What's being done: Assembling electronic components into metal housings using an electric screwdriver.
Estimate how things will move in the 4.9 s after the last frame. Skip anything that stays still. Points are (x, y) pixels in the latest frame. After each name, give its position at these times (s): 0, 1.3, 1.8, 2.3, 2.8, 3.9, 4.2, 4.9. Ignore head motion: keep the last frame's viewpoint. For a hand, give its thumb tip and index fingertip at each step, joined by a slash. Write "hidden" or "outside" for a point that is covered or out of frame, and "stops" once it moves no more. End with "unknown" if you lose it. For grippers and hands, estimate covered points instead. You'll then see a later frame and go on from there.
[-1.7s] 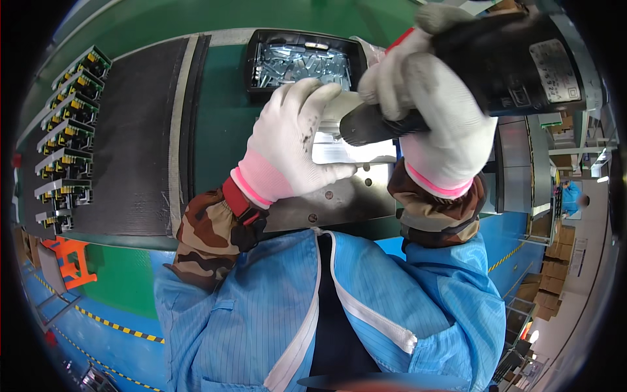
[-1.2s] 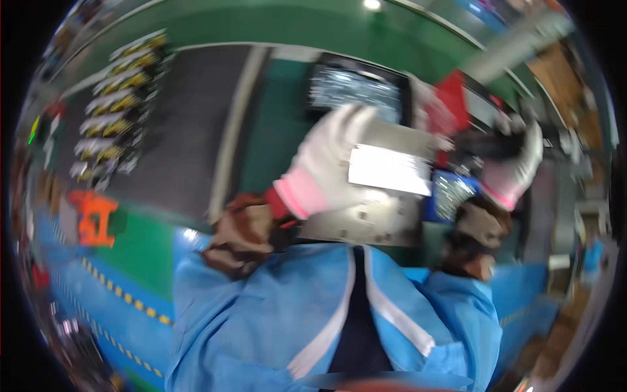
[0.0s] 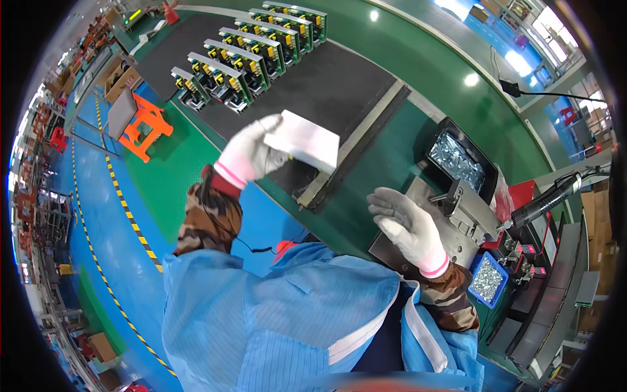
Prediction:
metal housing with circuit board: (304, 140) (203, 99) stops
left hand: (270, 114)/(284, 120) (215, 116)/(205, 109) (207, 112)/(183, 103) (443, 152)/(449, 147) (443, 157)/(441, 148) (453, 234)/(464, 200) (444, 234)/(470, 189) (442, 238)/(455, 174)
right hand: (380, 222)/(379, 190) (433, 239)/(429, 221) (427, 271)/(427, 255) (478, 277)/(484, 274) (486, 279)/(488, 275) (467, 240)/(466, 240) (473, 237)/(452, 250) (590, 305)/(591, 304)

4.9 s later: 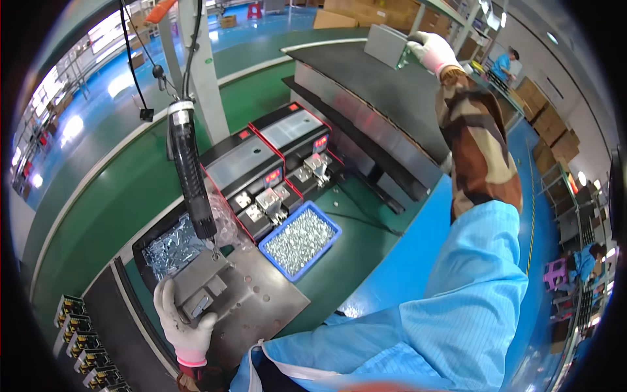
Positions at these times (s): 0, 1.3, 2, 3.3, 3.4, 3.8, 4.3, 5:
metal housing with circuit board: (387, 46) (276, 204) (252, 323) (247, 329) (247, 319) (229, 301) (234, 308) (217, 300)
left hand: (220, 319)/(166, 283) (279, 329)/(213, 299) (244, 341)/(230, 324) (246, 343)/(230, 328) (247, 339)/(231, 326) (239, 328)/(226, 317) (234, 333)/(223, 321) (237, 327)/(198, 287)
right hand: (407, 43)/(408, 40) (269, 268)/(264, 234) (274, 330)/(269, 304) (274, 330)/(265, 304) (272, 327)/(267, 301) (253, 310)/(251, 282) (256, 306)/(243, 282) (221, 165)/(221, 144)

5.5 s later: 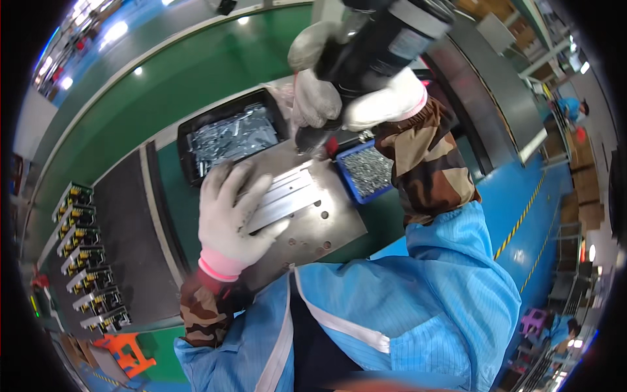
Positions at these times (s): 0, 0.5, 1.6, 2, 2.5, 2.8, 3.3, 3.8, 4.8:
black electric screwdriver: (362, 64) (471, 80) (340, 99) (321, 107) (337, 103) (353, 94) (417, 77) (296, 164) (165, 185)
left hand: (276, 221)/(267, 180) (283, 219)/(264, 173) (284, 218)/(275, 176) (281, 212)/(252, 159) (289, 214)/(254, 159) (280, 216)/(247, 162) (283, 215)/(249, 160) (287, 215)/(252, 156) (294, 214)/(251, 156)
right hand: (348, 125)/(283, 53) (465, 61)/(469, 52) (316, 69)/(321, 103) (305, 102)/(278, 71) (297, 108)/(264, 85) (269, 119)/(284, 88) (397, 58)/(399, 51) (408, 91)/(304, 51) (211, 178)/(136, 142)

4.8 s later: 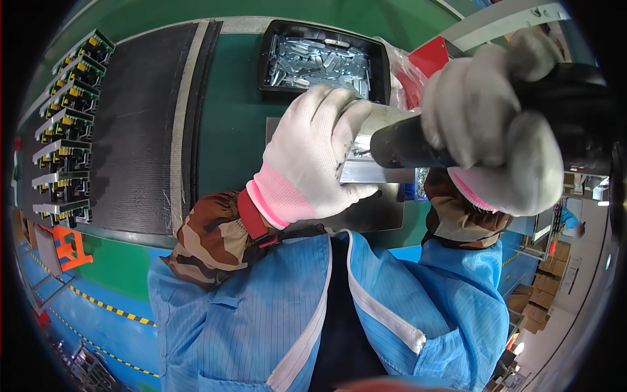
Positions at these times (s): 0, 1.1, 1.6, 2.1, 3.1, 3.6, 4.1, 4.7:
black electric screwdriver: (500, 122) (465, 145) (460, 83) (503, 120) (474, 65) stops
metal housing with circuit board: (367, 165) (370, 173) (373, 170) (381, 168) (281, 178) (131, 97) (147, 71) (130, 31)
left hand: (370, 182)/(370, 104) (377, 175)/(377, 112) (361, 176)/(371, 106) (352, 179)/(353, 89) (250, 195)/(227, 135) (97, 69)/(115, 83) (164, 88)/(143, 86) (143, 41)/(124, 47)
right hand: (523, 160)/(475, 23) (476, 92)/(488, 48) (434, 51)/(408, 46) (522, 97)/(513, 93) (340, 195)/(337, 150) (344, 210)/(330, 173) (370, 204)/(360, 164) (415, 195)/(405, 164)

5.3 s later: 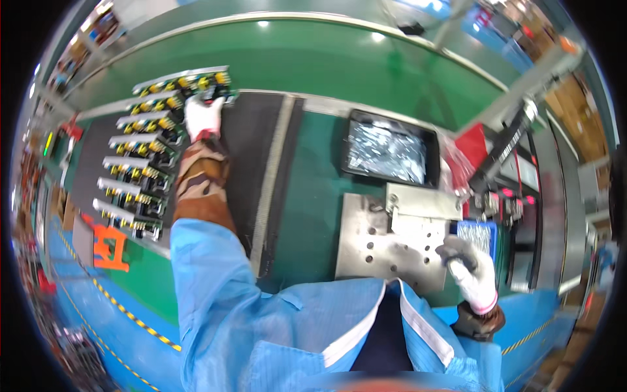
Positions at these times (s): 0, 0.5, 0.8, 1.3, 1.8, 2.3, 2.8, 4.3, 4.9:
metal housing with circuit board: (209, 85) (223, 86) stops
metal housing with circuit board: (587, 197) (587, 197) (587, 197) (587, 197) (587, 197) (587, 197) hidden (585, 184) (582, 192)
small flat metal strip: hidden hidden hidden (404, 200) (411, 225) (406, 226) (398, 222) stops
left hand: (221, 98)/(209, 98) (372, 155)/(372, 148) (374, 152)/(368, 147) (398, 202)/(402, 185) (398, 233)/(414, 225) (401, 236)/(413, 213) (407, 241)/(410, 187) (395, 236)/(387, 195) (416, 239)/(408, 184)
right hand: (450, 263)/(448, 243) (464, 237)/(468, 232) (474, 241)/(477, 238) (449, 247)/(452, 234) (426, 232)/(430, 225) (429, 230)/(429, 226) (429, 217)/(411, 227) (589, 187)/(596, 192) (605, 213)/(611, 196)

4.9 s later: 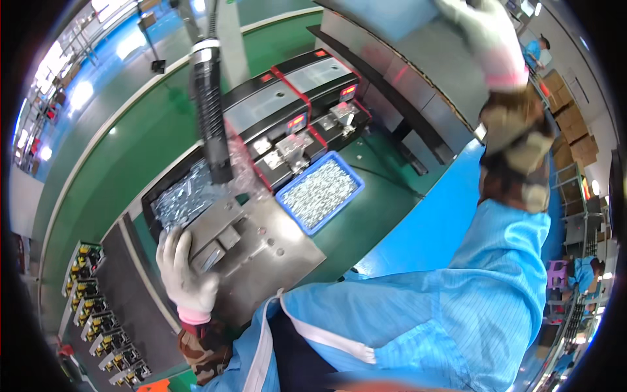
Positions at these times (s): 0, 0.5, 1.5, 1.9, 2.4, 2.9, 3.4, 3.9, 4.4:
black electric screwdriver: (211, 113) (211, 113) (211, 113) (211, 113) (211, 113) (211, 113) (211, 113) (221, 115) (376, 67)
metal housing with circuit board: (392, 15) (217, 285) (244, 262) (236, 261) (243, 268) (244, 268) (231, 258) stops
left hand: (220, 268)/(184, 234) (251, 305)/(233, 292) (249, 290)/(240, 277) (237, 288)/(230, 272) (240, 298)/(235, 283) (236, 297)/(232, 282) (231, 296)/(186, 267) (236, 274)/(217, 247) (235, 273)/(213, 247)
right hand: outside (257, 293)/(241, 263) (278, 269)/(272, 237) (267, 261)/(258, 232) (274, 262)/(262, 235) (275, 259)/(262, 238) (262, 167)/(262, 132) (207, 134)/(174, 107) (350, 56)/(355, 42)

